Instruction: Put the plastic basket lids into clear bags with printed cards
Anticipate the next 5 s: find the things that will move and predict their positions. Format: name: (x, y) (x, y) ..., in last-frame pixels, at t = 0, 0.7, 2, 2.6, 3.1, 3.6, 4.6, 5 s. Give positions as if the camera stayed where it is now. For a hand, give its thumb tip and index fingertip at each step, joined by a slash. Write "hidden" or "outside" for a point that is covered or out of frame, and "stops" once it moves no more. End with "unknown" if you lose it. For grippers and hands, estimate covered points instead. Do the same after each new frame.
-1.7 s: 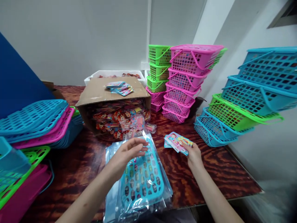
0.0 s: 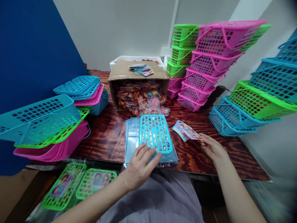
pink cartoon printed card: (191, 133) (216, 178) (162, 168) (158, 147) (157, 140) (153, 130) stops
left hand: (152, 160)/(159, 156) (184, 186)/(179, 158) (144, 159)/(151, 159) stops
right hand: (198, 137)/(199, 135) (217, 181)/(207, 169) (173, 174)/(171, 165) (157, 177)/(159, 161) (147, 165)/(150, 149) (149, 151)/(147, 135) (147, 159)/(154, 141) (151, 155)/(155, 140)

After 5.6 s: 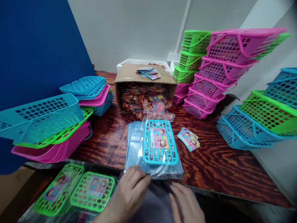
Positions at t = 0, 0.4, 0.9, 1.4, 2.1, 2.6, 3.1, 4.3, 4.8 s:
blue lidded plastic basket: (160, 142) (160, 142) (160, 142) (160, 142) (162, 139) (138, 150) outside outside outside
clear plastic bag: (160, 148) (160, 148) (160, 148) (160, 147) (162, 143) (140, 157) outside outside outside
pink cartoon printed card: (160, 139) (160, 139) (160, 139) (160, 137) (161, 132) (135, 143) outside outside outside
left hand: (143, 181)/(151, 178) (140, 140)/(136, 133) (152, 135)/(140, 123) (153, 140)/(138, 133) (152, 140)/(151, 134) (126, 155)/(131, 150) unknown
right hand: (171, 192)/(170, 182) (180, 179)/(178, 173) (177, 140)/(177, 136) (168, 138)/(169, 133) (170, 133)/(166, 130) (150, 141)/(144, 136) (134, 170)/(130, 171) (119, 185)/(120, 186) (114, 194)/(117, 196)

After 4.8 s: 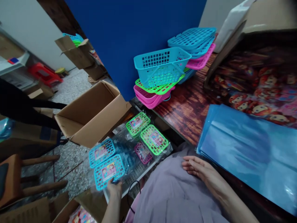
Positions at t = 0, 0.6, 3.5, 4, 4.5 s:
right hand: (189, 158)/(184, 159) (192, 165)/(187, 164) unknown

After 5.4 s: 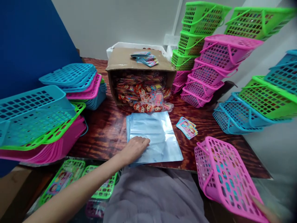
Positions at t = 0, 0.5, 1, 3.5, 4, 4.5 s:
pink lidded plastic basket: hidden hidden (194, 187) hidden (167, 185) (163, 181)
left hand: (148, 146)/(146, 146) (151, 156)/(147, 153) (151, 144)/(147, 147) (146, 147)/(143, 148) (147, 142)/(144, 145) (149, 142)/(146, 147)

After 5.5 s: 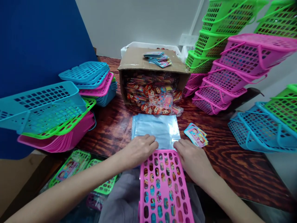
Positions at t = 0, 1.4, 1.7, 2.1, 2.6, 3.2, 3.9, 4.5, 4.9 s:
pink lidded plastic basket: (164, 189) (163, 179) (163, 185) (164, 186) (164, 187) (169, 208) outside (172, 219) (170, 209)
clear plastic bag: (157, 136) (158, 138) (158, 141) (158, 142) (158, 144) (166, 175) (167, 197) (173, 195) (170, 195)
left hand: (154, 148)/(152, 150) (143, 151)/(138, 142) (146, 159)/(142, 146) (134, 161)/(127, 150) (150, 159)/(150, 158) (156, 201)/(152, 173) (150, 202)/(153, 174) outside/(156, 182) outside/(157, 185)
right hand: (179, 149)/(175, 152) (179, 148)/(174, 145) (176, 160)/(174, 150) unknown

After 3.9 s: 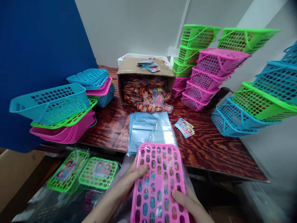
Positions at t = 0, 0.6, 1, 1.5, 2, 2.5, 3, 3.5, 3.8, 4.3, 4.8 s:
pink lidded plastic basket: (159, 186) (164, 184) (163, 178) (157, 128) (161, 127) (160, 131) (160, 129) (158, 125) stops
clear plastic bag: (160, 168) (164, 168) (163, 169) (158, 131) (160, 129) (161, 133) (160, 133) (160, 131) (159, 130) (160, 131) (161, 130)
left hand: (145, 163)/(148, 152) (156, 181)/(151, 158) (152, 178)/(151, 161) (152, 123)/(154, 123) (147, 126)/(152, 123) (140, 142)/(138, 132) (156, 146)/(142, 128) (151, 143)/(144, 128) (139, 142)/(144, 137) (141, 144)/(140, 132) (153, 143)/(158, 140)
right hand: (177, 187)/(175, 169) (175, 175)/(172, 167) (173, 172)/(169, 166) (164, 126)/(162, 124) (171, 128)/(169, 124) (179, 142)/(180, 138) (176, 146)/(175, 150) (176, 148)/(179, 145) (177, 144)/(176, 137) (189, 136)/(188, 135) (197, 124)/(197, 128)

